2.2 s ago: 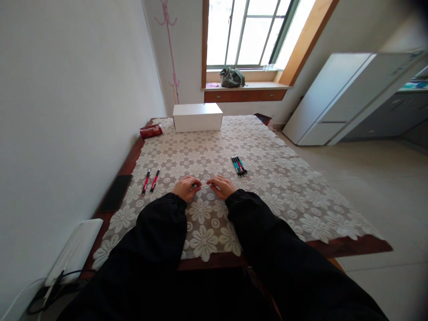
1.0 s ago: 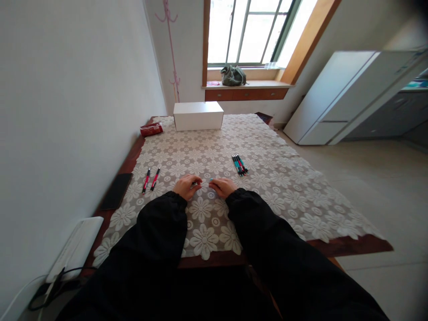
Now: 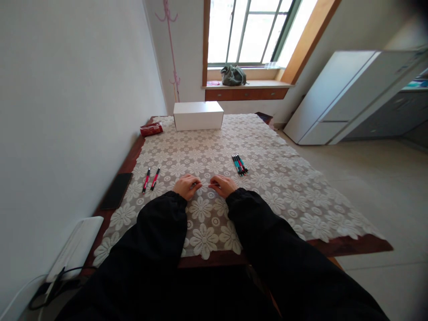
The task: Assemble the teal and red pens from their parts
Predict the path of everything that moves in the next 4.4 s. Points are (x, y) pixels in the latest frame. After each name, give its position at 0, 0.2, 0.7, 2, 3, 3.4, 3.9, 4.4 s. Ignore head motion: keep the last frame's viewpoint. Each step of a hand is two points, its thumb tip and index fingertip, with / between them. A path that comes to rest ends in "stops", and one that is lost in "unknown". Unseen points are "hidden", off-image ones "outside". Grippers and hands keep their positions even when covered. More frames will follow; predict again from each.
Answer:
left hand: (202, 186)/(200, 187) (201, 185)/(199, 188) (202, 186)/(200, 188) (201, 187)/(201, 187) (202, 187)/(202, 184) (193, 175)/(192, 180) (192, 184)/(192, 181) (195, 185)/(197, 182)

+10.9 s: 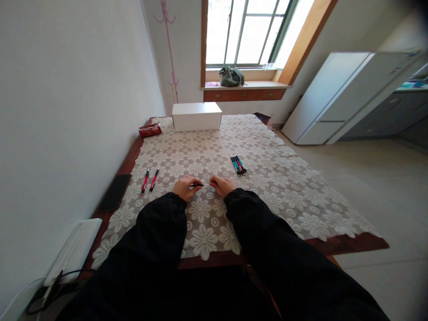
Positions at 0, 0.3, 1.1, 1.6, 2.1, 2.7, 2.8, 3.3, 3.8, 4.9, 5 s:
teal pen: (215, 184) (215, 184) (214, 181) (212, 182) (208, 185) stops

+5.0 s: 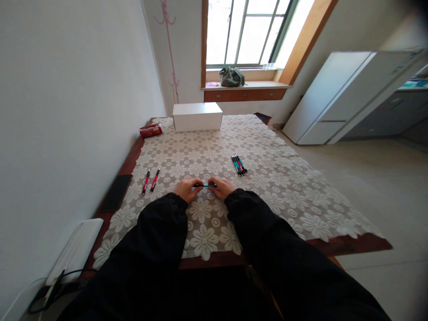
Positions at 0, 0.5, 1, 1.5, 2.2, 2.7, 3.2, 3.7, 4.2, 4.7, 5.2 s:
teal pen: (207, 185) (206, 185) (207, 185) (206, 186) (206, 184) (205, 182) (204, 179) stops
black pen grip section: (199, 185) (199, 185) (199, 185) (199, 185) (199, 184) (198, 182) (195, 179) (198, 178) (197, 177) (197, 174) (196, 179)
left hand: (201, 189)/(203, 186) (201, 189)/(204, 186) (201, 188)/(203, 185) (202, 188)/(203, 186) (202, 187)/(203, 185) (200, 186)/(202, 183) (195, 181)/(197, 180) (193, 176)/(194, 177) (193, 177)/(192, 179) (192, 174)/(192, 185) (192, 174)/(188, 188)
right hand: (209, 189)/(207, 186) (208, 187)/(208, 187) (207, 189)/(207, 185) (208, 186)/(209, 187) (209, 184)/(210, 186) (210, 184)/(209, 182) (212, 181)/(212, 181) (218, 175)/(216, 175) (216, 178)/(216, 178) (219, 174)/(216, 173) (218, 176)/(215, 175)

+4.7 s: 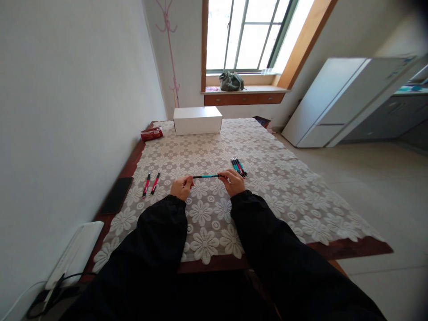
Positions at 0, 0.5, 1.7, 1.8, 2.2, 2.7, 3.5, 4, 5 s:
teal pen: (206, 177) (206, 179) (228, 169) (229, 170) (233, 168) stops
black pen grip section: (197, 177) (197, 182) (224, 165) (225, 165) (231, 163) stops
red pen with black grip: (155, 184) (155, 184) (155, 184) (155, 184) (155, 184) (155, 184) (155, 184) (157, 179) (203, 185)
left hand: (192, 177)/(193, 187) (192, 177)/(188, 190) (194, 181)/(194, 180) (194, 182)/(194, 181) (194, 182)/(194, 182) (195, 182)/(194, 182) (195, 183)/(195, 182) (160, 178)/(155, 176) (202, 187)/(199, 185)
right hand: (219, 177)/(216, 176) (218, 178)/(215, 177) (234, 177)/(237, 179) (234, 177)/(238, 180) (237, 177)/(239, 179) (237, 177)/(240, 179) (237, 176)/(243, 170) (233, 173)/(234, 163) (211, 188)/(208, 187)

